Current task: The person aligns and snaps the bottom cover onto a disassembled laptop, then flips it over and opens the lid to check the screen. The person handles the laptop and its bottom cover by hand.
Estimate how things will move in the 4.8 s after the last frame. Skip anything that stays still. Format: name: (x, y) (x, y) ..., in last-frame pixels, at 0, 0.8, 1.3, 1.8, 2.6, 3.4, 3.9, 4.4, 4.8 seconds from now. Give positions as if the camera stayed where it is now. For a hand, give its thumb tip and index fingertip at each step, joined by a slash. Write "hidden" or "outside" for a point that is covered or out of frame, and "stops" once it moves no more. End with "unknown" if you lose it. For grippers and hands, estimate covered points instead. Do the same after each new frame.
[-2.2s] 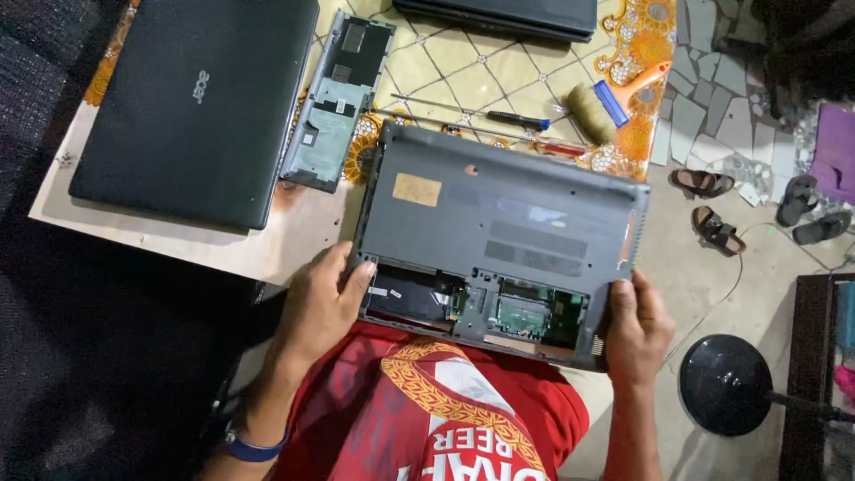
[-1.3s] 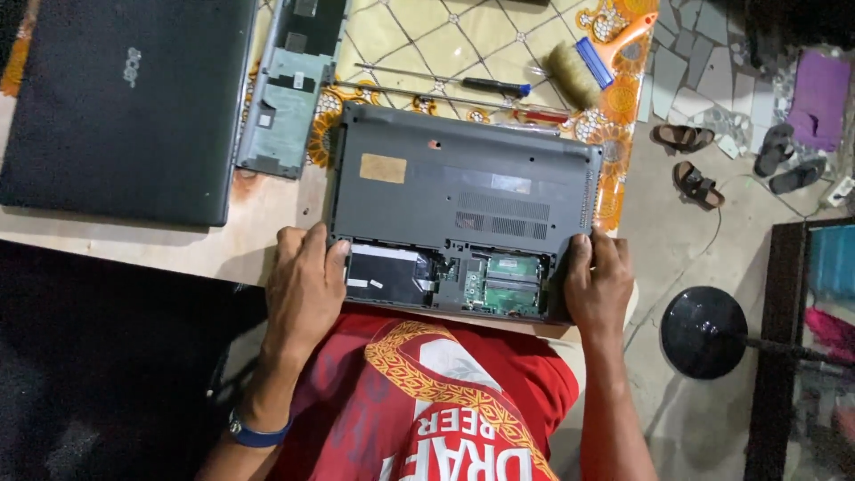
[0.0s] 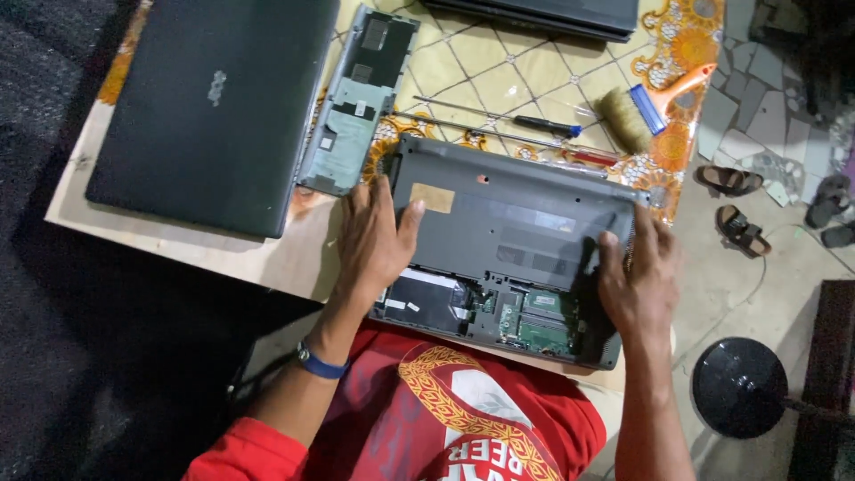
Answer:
grey laptop bottom cover: (505, 250) (509, 248) (508, 252) (508, 254) (495, 238) (559, 301) (517, 222) (515, 222) (483, 233)
disassembled laptop body: (505, 254) (505, 254) (505, 254) (509, 257) (482, 244) (534, 314) (502, 235) (509, 228) (479, 237)
clear-handled screwdriver: (558, 163) (558, 163) (558, 163) (558, 163) hidden hidden hidden hidden (638, 282)
left hand: (419, 201)/(382, 177) (438, 203)/(423, 158) (455, 206)/(432, 160) (450, 185)/(386, 141) (379, 203)/(340, 132) unknown
right hand: (608, 236)/(638, 206) (602, 226)/(625, 193) (636, 224)/(663, 215) (635, 213)/(630, 235) (699, 260)/(661, 246) (658, 329)/(653, 334) (644, 231)/(637, 253) (653, 203)/(647, 233) (642, 293)/(653, 261)

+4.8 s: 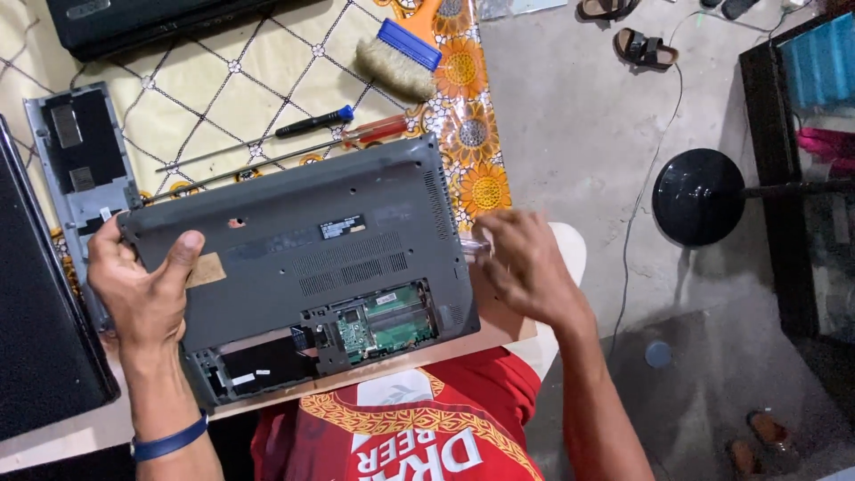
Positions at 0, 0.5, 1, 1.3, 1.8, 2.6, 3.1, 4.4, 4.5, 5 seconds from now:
grey laptop bottom cover: (310, 270) (304, 280) (312, 280) (310, 287) (305, 288) (340, 311) (335, 290) (340, 296) (348, 295) (377, 289)
disassembled laptop body: (310, 274) (305, 284) (314, 284) (313, 291) (305, 292) (339, 316) (336, 297) (343, 300) (349, 300) (375, 293)
clear-handled screwdriver: (470, 246) (484, 198) (339, 55) (294, 52) (280, 24) stops
left hand: (190, 236)/(133, 215) (178, 246)/(106, 225) (191, 248)/(112, 229) (181, 258)/(106, 242) (169, 259)/(98, 248) (216, 248)/(181, 226) (209, 234)/(186, 217) (193, 230)/(163, 204) (196, 230)/(166, 204) (259, 235)/(211, 196)
right hand: (480, 254)/(475, 217) (530, 213)/(523, 196) (391, 44)/(386, 35) (347, 40)/(329, 25) (426, 151)/(434, 176) (453, 173)/(456, 191) (447, 165)/(457, 185) (490, 323)/(467, 252) (507, 338)/(477, 252) (492, 332)/(500, 246)

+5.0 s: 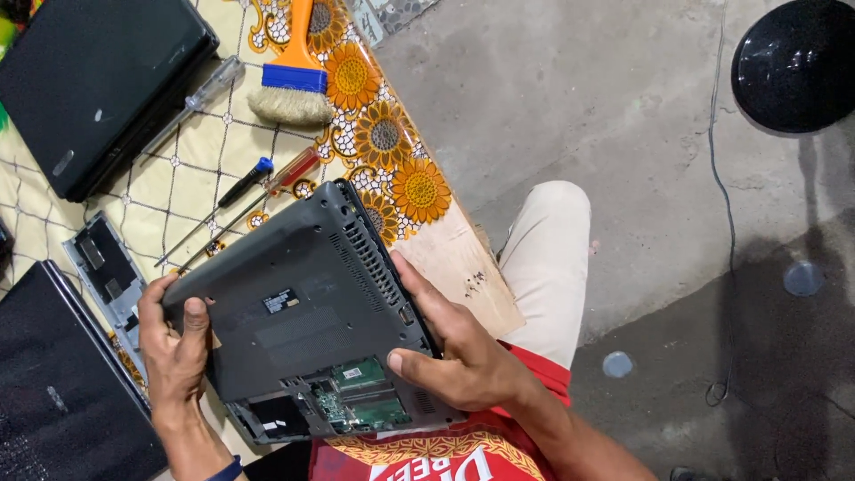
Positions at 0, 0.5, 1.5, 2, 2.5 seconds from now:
grey laptop bottom cover: (305, 327) (312, 322) (323, 351) (310, 362) (319, 316)
disassembled laptop body: (310, 330) (316, 324) (339, 348) (327, 358) (333, 312)
left hand: (195, 306)/(175, 277) (199, 299)/(181, 272) (337, 326)/(336, 240) (340, 342)/(327, 244) (334, 341)/(316, 234)
right hand: (393, 355)/(398, 256) (400, 338)/(401, 269) (392, 382)/(382, 336) (386, 419)/(380, 363) unknown

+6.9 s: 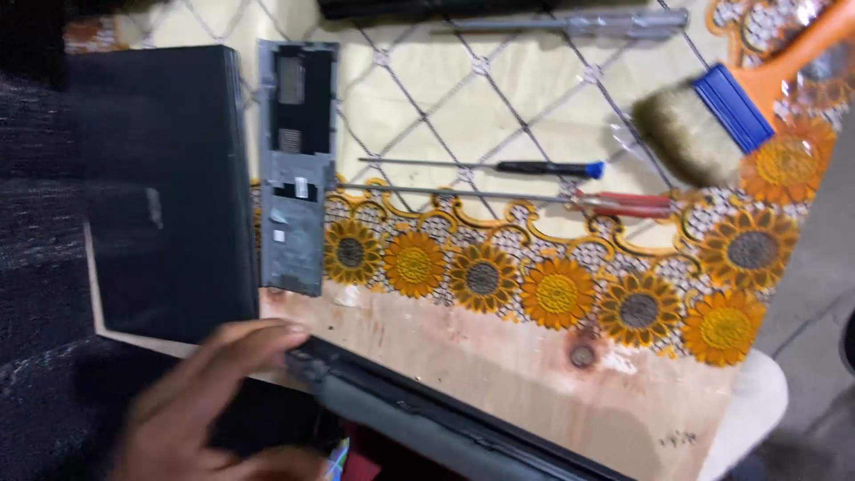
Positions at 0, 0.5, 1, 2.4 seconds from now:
grey laptop bottom cover: (448, 448) (445, 427) (534, 392) (521, 365)
disassembled laptop body: (461, 422) (484, 391) (535, 383) (471, 406)
left hand: (329, 471)/(302, 333) (373, 395)/(294, 312) (411, 328)/(339, 271) (313, 236)/(345, 188)

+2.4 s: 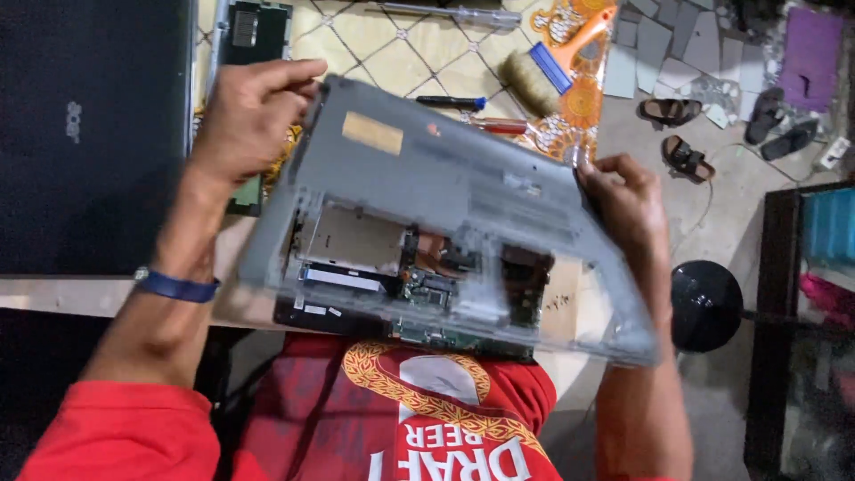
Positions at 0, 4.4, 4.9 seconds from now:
grey laptop bottom cover: (452, 220) (466, 101) (469, 100)
right hand: (581, 167)/(584, 178) (577, 179)/(570, 167) (581, 181)/(576, 168)

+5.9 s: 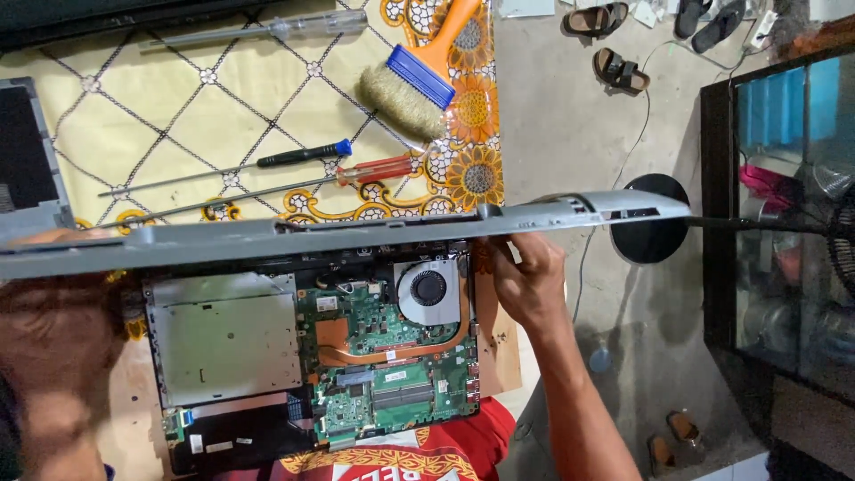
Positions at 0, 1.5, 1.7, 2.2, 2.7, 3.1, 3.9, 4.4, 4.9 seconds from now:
grey laptop bottom cover: (321, 234) (310, 365) (314, 359) (318, 356) (317, 353) (307, 381) (361, 328) (313, 365) (317, 386)
disassembled laptop body: (314, 354) (314, 354) (314, 354) (314, 354) (317, 345) (307, 371) (355, 353) (297, 367) (303, 373)
left hand: (104, 248)/(97, 242) (103, 317)/(136, 282) (98, 325)/(140, 286) (209, 333)/(154, 287) (198, 287)/(125, 264) (145, 313)/(132, 305) unknown
right hand: (489, 240)/(482, 229) (471, 276)/(474, 239) (485, 273)/(473, 245) (458, 286)/(471, 247) (459, 275)/(471, 259) (467, 279)/(465, 258) (482, 310)/(473, 297) (483, 326)/(464, 334) (497, 370)/(471, 335)

